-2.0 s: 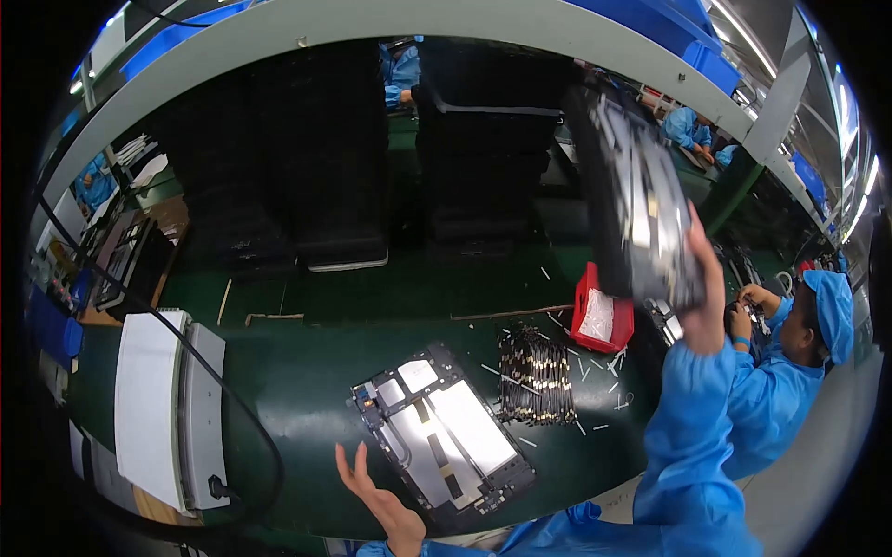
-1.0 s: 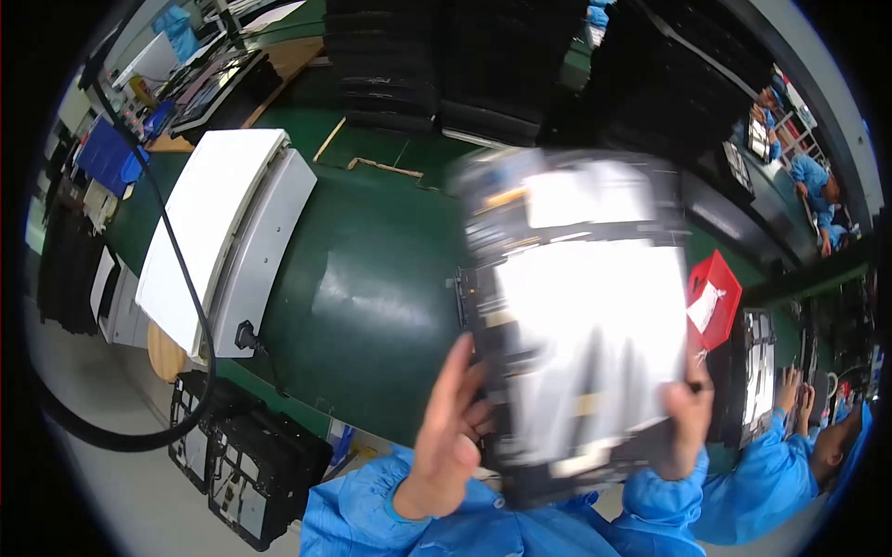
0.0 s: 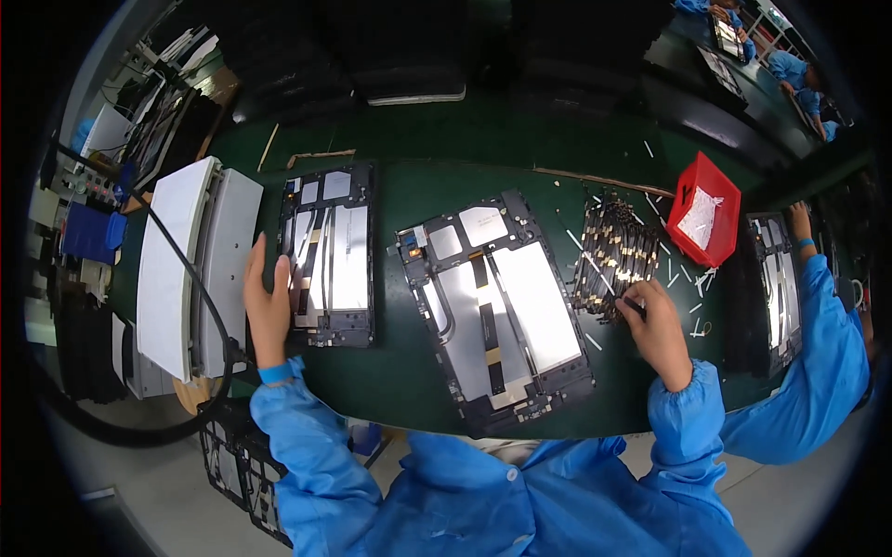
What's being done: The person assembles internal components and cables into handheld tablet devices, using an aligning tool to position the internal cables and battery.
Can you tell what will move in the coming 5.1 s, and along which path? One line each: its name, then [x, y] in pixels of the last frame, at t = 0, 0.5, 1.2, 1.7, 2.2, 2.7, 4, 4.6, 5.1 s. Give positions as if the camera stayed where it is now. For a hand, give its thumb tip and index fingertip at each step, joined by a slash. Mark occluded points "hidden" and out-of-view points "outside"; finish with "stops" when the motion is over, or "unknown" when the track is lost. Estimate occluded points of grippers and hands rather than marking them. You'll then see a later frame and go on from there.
thin black flex cable: hidden [632, 300] [506, 437] [547, 365] [524, 329] [503, 330] [468, 421] [444, 440] [468, 369]
left hand: [282, 260]/[265, 238] [265, 315]/[250, 316] [514, 452]/[504, 433] [462, 451]/[453, 402] [455, 411]/[446, 397] [457, 408]/[448, 397] [467, 431]/[463, 416] [462, 412]/[453, 411] [464, 369]/[459, 354]
right hand: [622, 305]/[632, 297] [627, 299]/[633, 293] [514, 460]/[515, 446] [506, 398]/[510, 387] [489, 397]/[490, 383] [483, 404]/[485, 392] [478, 425]/[464, 406] [723, 209]/[728, 206] [495, 407]/[487, 386]

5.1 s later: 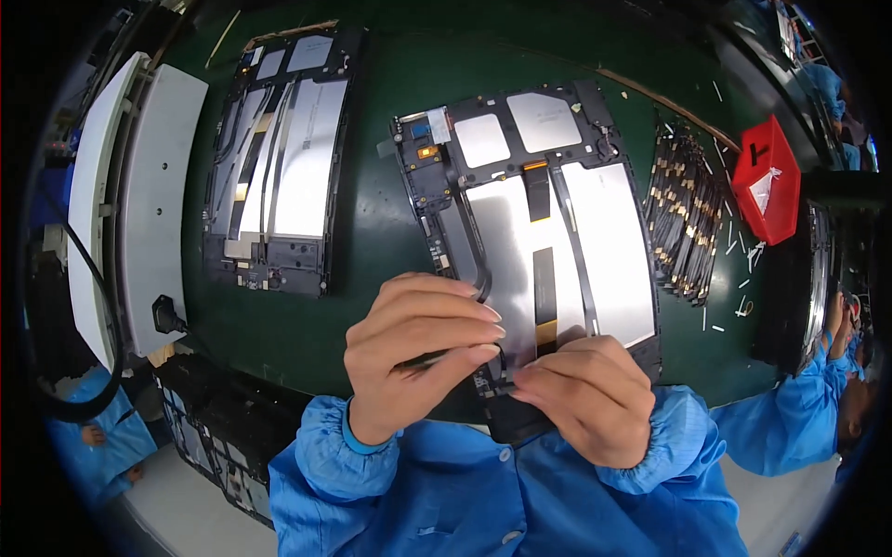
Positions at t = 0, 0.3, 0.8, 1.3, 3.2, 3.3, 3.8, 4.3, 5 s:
open tablet chassis with silver panels: [527, 251] [527, 251] [527, 251] [527, 251] [322, 165] [272, 154] [278, 147] [254, 160] [254, 160]
thin black flex cable: [499, 348] [495, 346] [507, 319] [507, 314] hidden hidden hidden hidden hidden
left hand: [492, 346]/[490, 326] [489, 348]/[490, 328] [504, 309]/[513, 293] [505, 298]/[509, 292] [223, 219]/[230, 166] [180, 173]/[193, 143] [198, 163]/[185, 141] [530, 357]/[457, 296] [516, 446]/[488, 384]
right hand: [532, 401]/[528, 376] [525, 401]/[515, 381] [530, 408]/[512, 383] [526, 405]/[505, 386] [471, 258]/[480, 173] [330, 199]/[367, 132] [337, 183]/[373, 129] [681, 251]/[691, 258] [698, 341]/[690, 339]

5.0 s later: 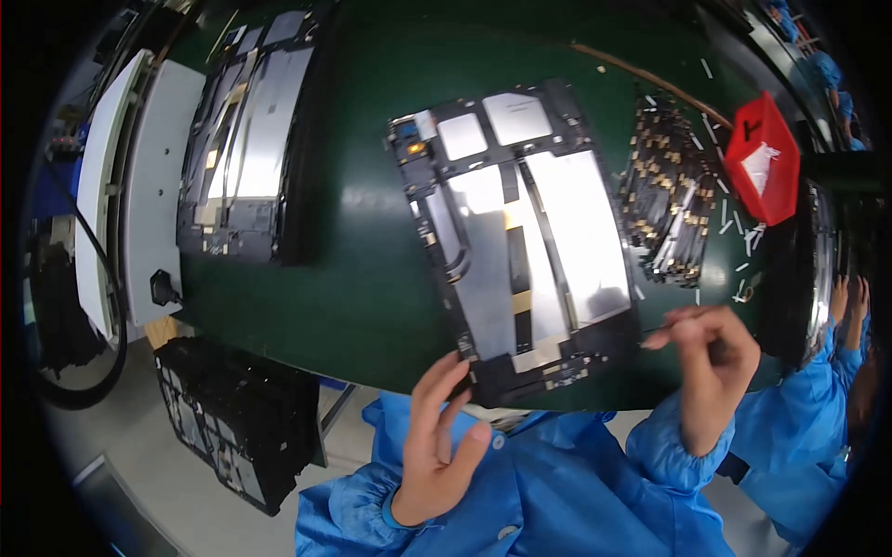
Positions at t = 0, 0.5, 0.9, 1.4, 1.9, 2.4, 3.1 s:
thin black flex cable: [663, 330] [572, 353] [510, 413] [562, 261] [512, 257] [489, 253] [463, 393]
left hand: [488, 427]/[459, 361] [479, 431]/[462, 390] [495, 422]/[482, 419] [465, 356]/[412, 296] [454, 352]/[429, 306] [464, 350]/[443, 310] [461, 413]/[455, 389]
right hand: [681, 318]/[673, 316] [532, 385]/[542, 372] [495, 428]/[501, 414] [510, 354]/[510, 334] [497, 364]/[502, 344] [499, 356]/[496, 336] [477, 380]/[486, 364]

